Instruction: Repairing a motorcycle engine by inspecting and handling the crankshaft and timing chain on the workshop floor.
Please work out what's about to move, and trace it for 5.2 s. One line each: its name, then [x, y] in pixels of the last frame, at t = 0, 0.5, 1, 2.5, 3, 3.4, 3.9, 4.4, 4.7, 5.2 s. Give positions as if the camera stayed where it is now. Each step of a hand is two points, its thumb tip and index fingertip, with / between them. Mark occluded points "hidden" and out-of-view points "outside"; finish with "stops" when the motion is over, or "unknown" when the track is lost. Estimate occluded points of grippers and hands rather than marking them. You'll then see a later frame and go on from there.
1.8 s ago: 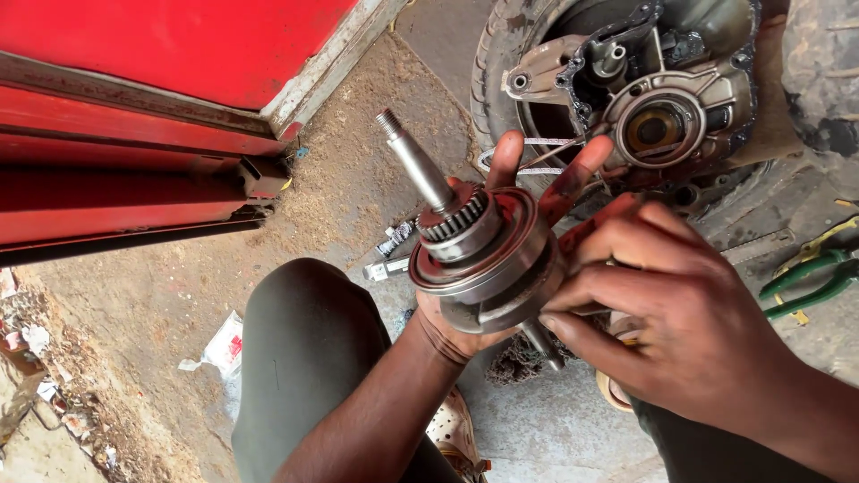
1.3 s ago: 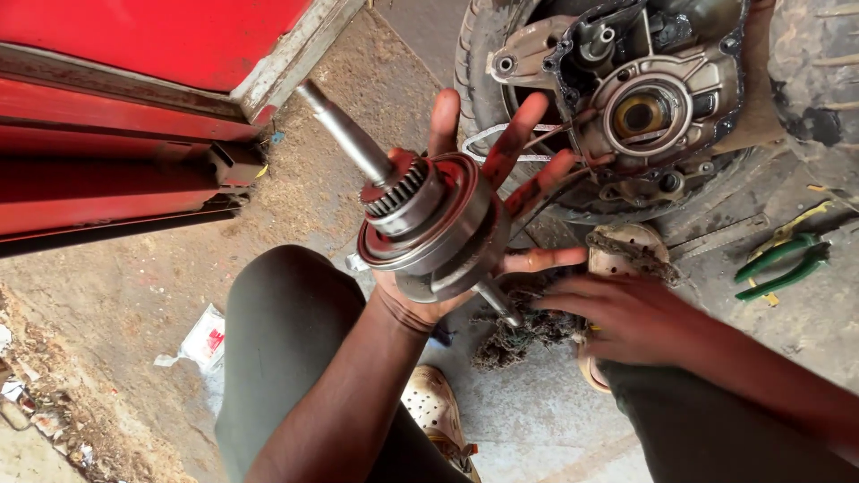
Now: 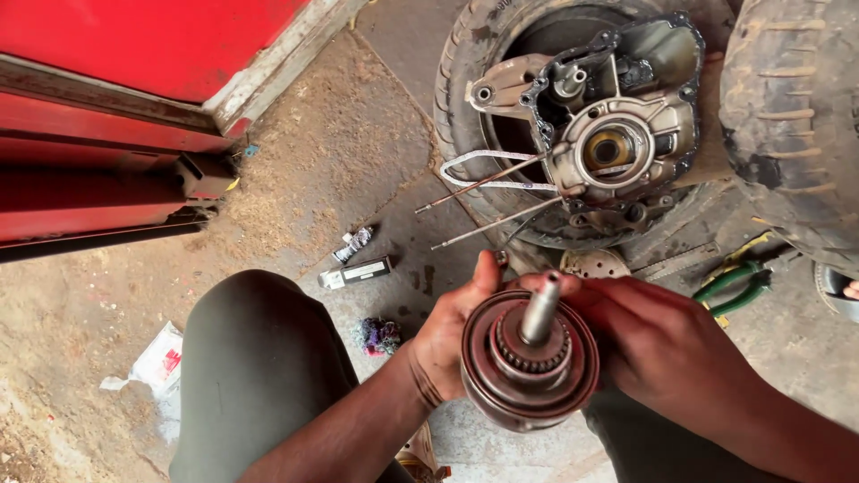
steel crankshaft with bearing and connecting rod: [529, 357] [493, 343] [430, 283] [622, 129] [616, 141] [618, 142] [656, 120] [613, 139] [617, 142] [613, 148]
dark greasy cotton waste rag: hidden [653, 330] [499, 350] stops
left hand: [483, 252]/[567, 293] [443, 239]/[537, 280] [350, 191]/[446, 213] [562, 174]/[552, 142] [560, 176]/[547, 99] [560, 173]/[542, 101] [542, 168]/[527, 118] [532, 190]/[538, 143] [525, 191]/[522, 166] [521, 182]/[522, 166]
right hand: [598, 354]/[566, 286] [693, 317]/[653, 291] [648, 309]/[624, 267] unknown

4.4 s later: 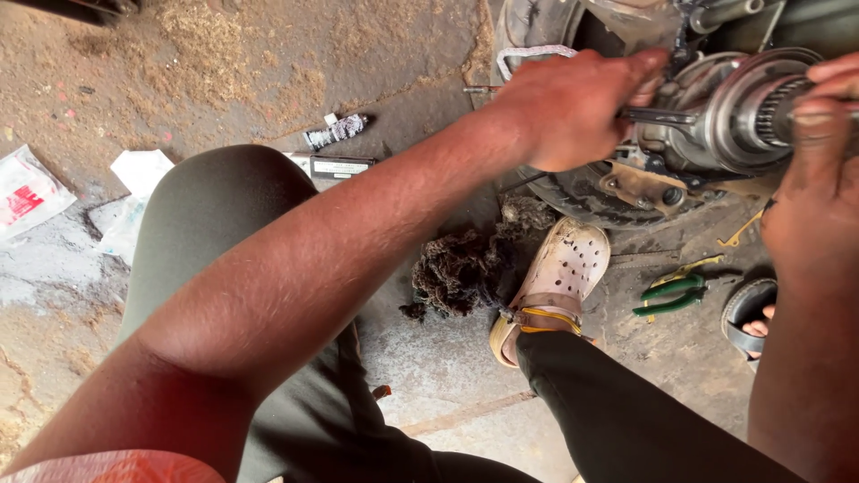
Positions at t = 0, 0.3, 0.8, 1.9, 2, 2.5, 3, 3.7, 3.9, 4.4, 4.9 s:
steel crankshaft with bearing and connecting rod: [749, 114] [735, 116] [726, 121] [731, 121] [726, 122] [728, 119] [729, 117] [734, 119] [736, 116] [753, 118] [745, 117]
silver timing chain loop: [528, 54] hidden hidden [519, 56] [551, 70] [563, 80] [547, 123] [551, 118] [553, 126] [548, 117] [556, 127]
left hand: [621, 129]/[653, 74] [614, 126]/[622, 95] [609, 113]/[613, 93] [559, 156]/[584, 112] [543, 142]/[549, 124] [506, 151]/[518, 142] [483, 141]/[479, 121] [488, 123]/[451, 132] [494, 146]/[473, 141] [481, 101]/[473, 97] [479, 104]/[468, 101]
right hand: [814, 107]/[807, 103] [764, 133]/[768, 126] [753, 140]/[769, 112] [755, 144]/[777, 127] [750, 137]/[782, 113] [748, 132]/[782, 115] [757, 124]/[784, 113] [756, 129]/[801, 117] [762, 133]/[806, 113] [780, 132]/[822, 111] [743, 138]/[820, 90]

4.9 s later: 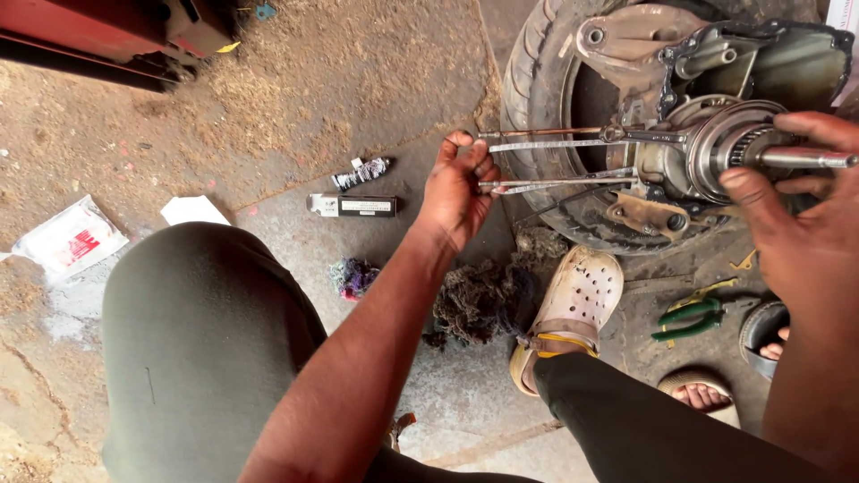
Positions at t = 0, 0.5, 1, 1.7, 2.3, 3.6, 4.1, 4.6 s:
steel crankshaft with bearing and connecting rod: [725, 153] [710, 150] [711, 153] [727, 160] [695, 154] [699, 147] [682, 146] [705, 146]
silver timing chain loop: [553, 161] [540, 150] [545, 158] [559, 176] [546, 177] [543, 157] [537, 149] [539, 162]
left hand: [481, 143]/[471, 140] [462, 135]/[461, 120] [469, 118]/[476, 112] [508, 153]/[517, 149] [488, 148]/[477, 150] [481, 138]/[479, 123] [472, 138]/[464, 113] [473, 140]/[462, 109]
right hand: [724, 172]/[789, 130] [702, 187]/[766, 141] [701, 191]/[764, 149] [822, 165]/[792, 195] [732, 169]/[758, 146] [680, 199]/[724, 111] [640, 191]/[704, 112] [657, 187]/[721, 103]

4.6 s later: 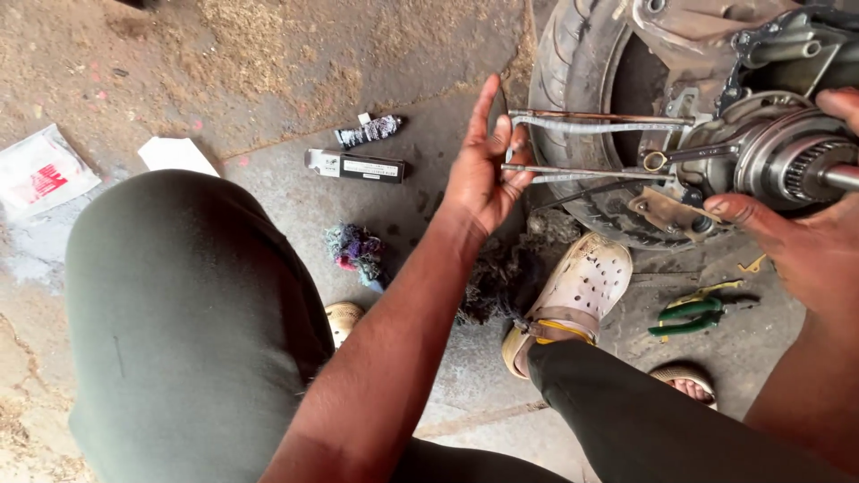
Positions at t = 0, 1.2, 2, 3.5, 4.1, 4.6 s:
steel crankshaft with bearing and connecting rod: [776, 158] [774, 160] [739, 159] [764, 163] [740, 171] [736, 170]
left hand: [505, 118]/[494, 79] [510, 129]/[503, 96] [514, 125]/[501, 95] [518, 126]/[508, 76] [494, 107]/[500, 76] [501, 117]/[496, 77]
right hand: [706, 195]/[811, 111] [709, 171]/[796, 115] [764, 128]/[818, 102] [724, 184]/[806, 135] [763, 160]/[769, 143] [768, 175]/[773, 153]

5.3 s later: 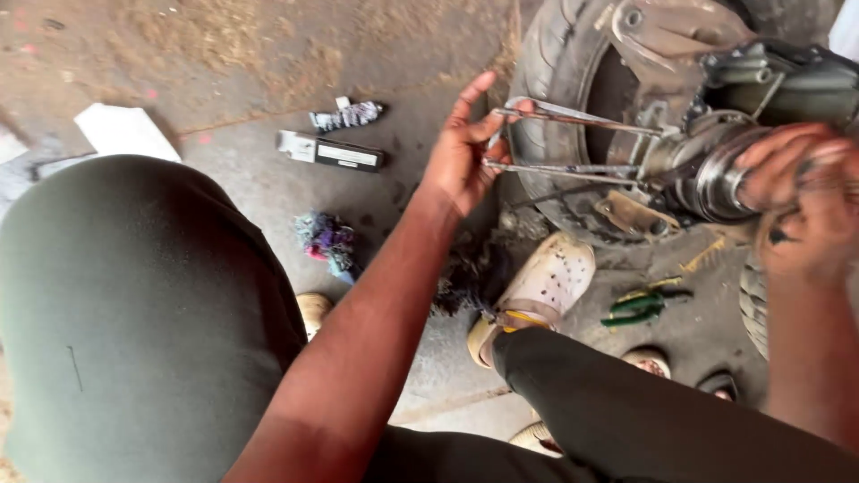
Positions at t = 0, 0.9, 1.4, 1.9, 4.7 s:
steel crankshaft with bearing and connecting rod: [718, 172] [729, 169] [728, 166] [734, 166] [768, 192]
silver timing chain loop: [566, 142] [570, 146] [563, 140] [577, 141] [606, 153]
aluminium crankcase half with long studs: [711, 113] [711, 113] [711, 113] [711, 113] [726, 134]
left hand: [500, 114]/[497, 72] [517, 127]/[517, 88] [506, 124]/[511, 82] [515, 123]/[521, 80] [549, 114]/[552, 86]
right hand: [822, 154]/[790, 157] [839, 182]/[815, 200] [817, 163]/[797, 172] [767, 180]/[778, 187] [838, 262]/[822, 288]

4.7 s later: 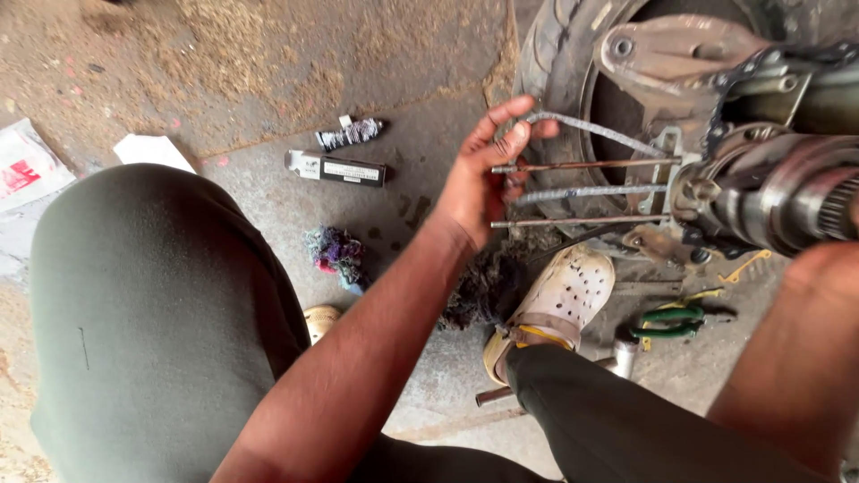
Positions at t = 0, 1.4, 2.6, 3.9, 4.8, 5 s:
steel crankshaft with bearing and connecting rod: [785, 190] [795, 166] [632, 337] [642, 363] stops
silver timing chain loop: [588, 161] [614, 202] [586, 209] [588, 223] [601, 215] [606, 206]
aluminium crankcase half with long studs: [735, 134] [733, 191] [762, 199] [749, 200] stops
left hand: [526, 128]/[531, 101] [557, 188]/[559, 172] [544, 179]/[556, 164] [529, 180]/[546, 166] [528, 164]/[542, 150] [517, 149]/[537, 139]
right hand: outside [795, 390]/[792, 417] [701, 293]/[692, 294] [720, 248]/[721, 224] [739, 238]/[763, 239] [758, 236]/[778, 245]

